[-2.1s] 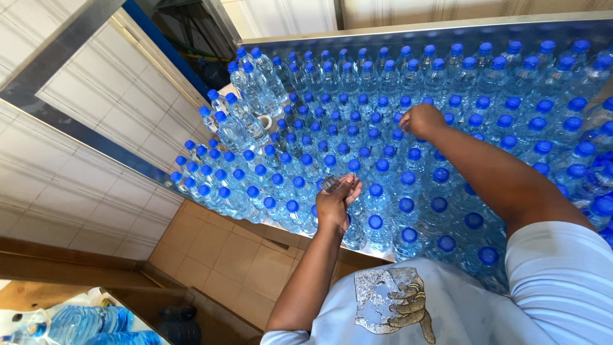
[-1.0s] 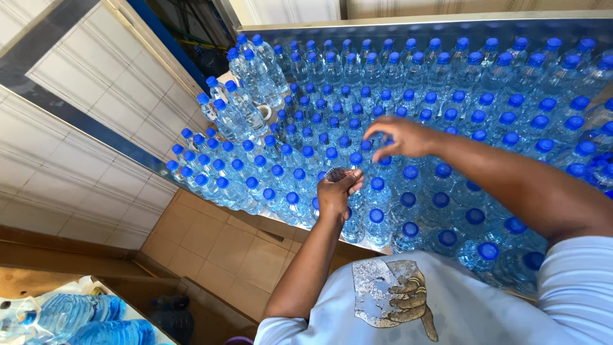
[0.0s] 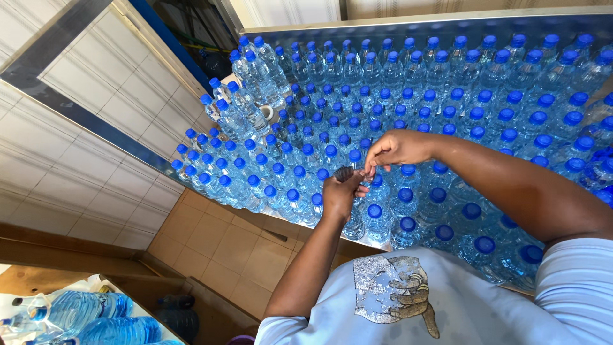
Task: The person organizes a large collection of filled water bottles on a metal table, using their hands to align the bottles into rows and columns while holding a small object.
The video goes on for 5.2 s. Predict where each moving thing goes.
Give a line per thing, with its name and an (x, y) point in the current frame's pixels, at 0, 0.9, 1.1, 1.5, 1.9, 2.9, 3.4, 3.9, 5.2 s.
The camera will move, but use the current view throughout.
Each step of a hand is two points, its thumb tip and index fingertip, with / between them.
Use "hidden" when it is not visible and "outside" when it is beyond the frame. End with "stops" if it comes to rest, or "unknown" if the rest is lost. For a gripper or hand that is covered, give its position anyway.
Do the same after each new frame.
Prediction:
stack of clear plastic cap seals: (344, 174) (342, 167) (341, 170) (335, 178) (332, 177) (471, 206) (522, 229) (459, 222) (338, 186)
clear plastic cap seal: (365, 172) (364, 167) (378, 123) (409, 105) hidden hidden hidden hidden hidden
left hand: (364, 172)/(364, 172) (357, 166)/(359, 163) (352, 163)/(357, 162) (337, 179)/(350, 168) (333, 174)/(347, 164) (498, 216)/(493, 209) (562, 241)/(550, 229) (492, 224)/(481, 216) (345, 181)/(352, 178)
right hand: (374, 164)/(366, 169) (376, 153)/(364, 153) (387, 120)/(381, 115) (409, 103)/(408, 103) (391, 118)/(398, 105) (501, 223)/(509, 214) (565, 233)/(559, 230) (525, 238)/(511, 228) (382, 105)/(391, 90)

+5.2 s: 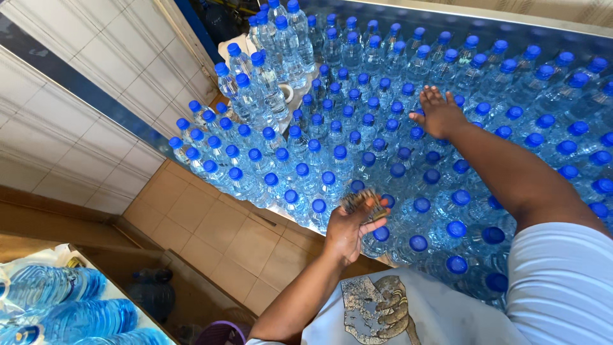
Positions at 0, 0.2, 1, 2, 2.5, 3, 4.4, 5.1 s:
stack of clear plastic cap seals: (361, 202) (360, 200) (349, 195) (346, 198) (353, 196) (351, 203) (488, 260) (585, 311)
clear plastic cap seal: hidden hidden hidden (370, 203) (381, 174) (457, 102) hidden hidden
left hand: (371, 199)/(377, 195) (367, 198)/(373, 192) (362, 191)/(361, 187) (368, 192)/(361, 196) (369, 192)/(365, 193) (367, 199)/(364, 197) (525, 282)/(517, 273) outside
right hand: (410, 110)/(421, 94) (415, 107)/(427, 90) (380, 163)/(374, 146) (384, 204)/(375, 205) (398, 163)/(380, 156) (453, 102)/(453, 97) (518, 288)/(524, 277) outside

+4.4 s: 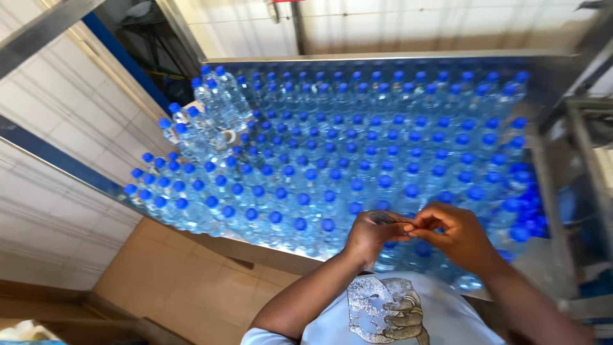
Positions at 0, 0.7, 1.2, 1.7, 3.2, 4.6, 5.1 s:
stack of clear plastic cap seals: (385, 218) (457, 238) (411, 233) (384, 237) (356, 250) stops
clear plastic cap seal: hidden hidden (437, 230) (412, 228) hidden hidden hidden
left hand: (412, 227)/(408, 222) (488, 245)/(480, 234) (439, 237)/(430, 230) (408, 228)/(400, 227) (367, 237)/(364, 236) (370, 239)/(362, 239) (373, 238)/(364, 236)
right hand: (411, 234)/(414, 225) (487, 241)/(489, 234) (441, 232)/(445, 221) (427, 226)/(424, 222) (366, 166)/(351, 154) (375, 146)/(370, 144) (359, 147)/(356, 141)

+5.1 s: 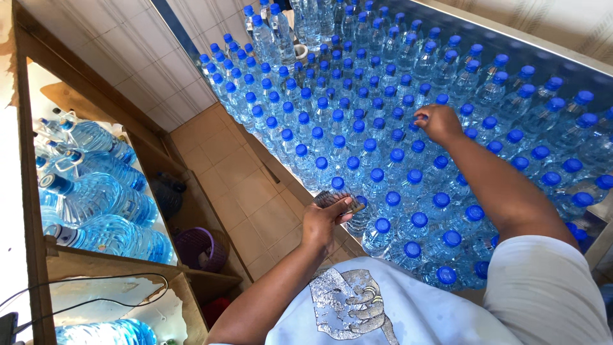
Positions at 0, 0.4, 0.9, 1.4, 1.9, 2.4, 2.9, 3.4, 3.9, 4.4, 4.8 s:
stack of clear plastic cap seals: (334, 200) (331, 201) (331, 200) (327, 201) (329, 205) (328, 207) (327, 208) (326, 205) (329, 198) (325, 200) (318, 209)
clear plastic cap seal: hidden hidden hidden (366, 185) (406, 139) (431, 111) hidden hidden hidden hidden hidden
clear plastic cap seal: hidden hidden hidden hidden hidden hidden hidden hidden (349, 191) (352, 189) (460, 101)
left hand: (352, 198)/(347, 194) (349, 195)/(344, 195) (357, 194)/(351, 195) (349, 197)/(345, 196) (350, 203)/(345, 201) (349, 205)/(344, 204) (347, 205)/(343, 203) (346, 202)/(342, 200) (352, 194)/(348, 193) (344, 197)/(341, 196) (335, 204)/(333, 202)
right hand: (414, 122)/(415, 115) (408, 139)/(409, 118) (355, 193)/(353, 189) (363, 183)/(364, 181) (442, 99)/(447, 108) (428, 113)/(429, 109) (429, 120)/(429, 98) (419, 116)/(421, 97) (353, 192)/(351, 188) (362, 179)/(352, 180) (456, 100)/(453, 98)

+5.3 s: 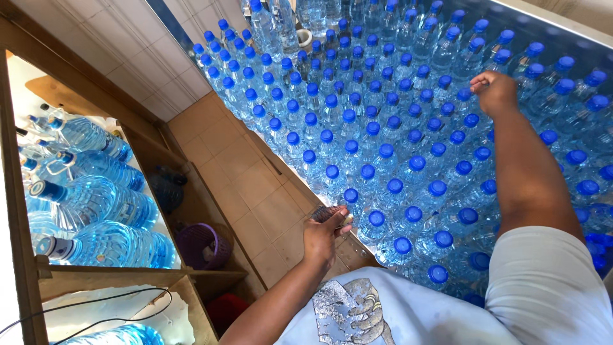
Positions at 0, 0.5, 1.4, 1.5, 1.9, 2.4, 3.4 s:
stack of clear plastic cap seals: (328, 215) (329, 213) (339, 222) (337, 225) (325, 221) (381, 263) (383, 241)
left hand: (344, 209)/(345, 207) (345, 211)/(346, 208) (360, 221)/(359, 218) (356, 222)/(356, 219) (348, 227)/(347, 224) (403, 294)/(404, 280) (405, 258)/(404, 253)
right hand: (470, 86)/(470, 81) (443, 96)/(463, 75) (435, 101)/(457, 69) (438, 98)/(455, 72) (423, 142)/(432, 112) (395, 282)/(409, 269) (439, 284)/(418, 271)

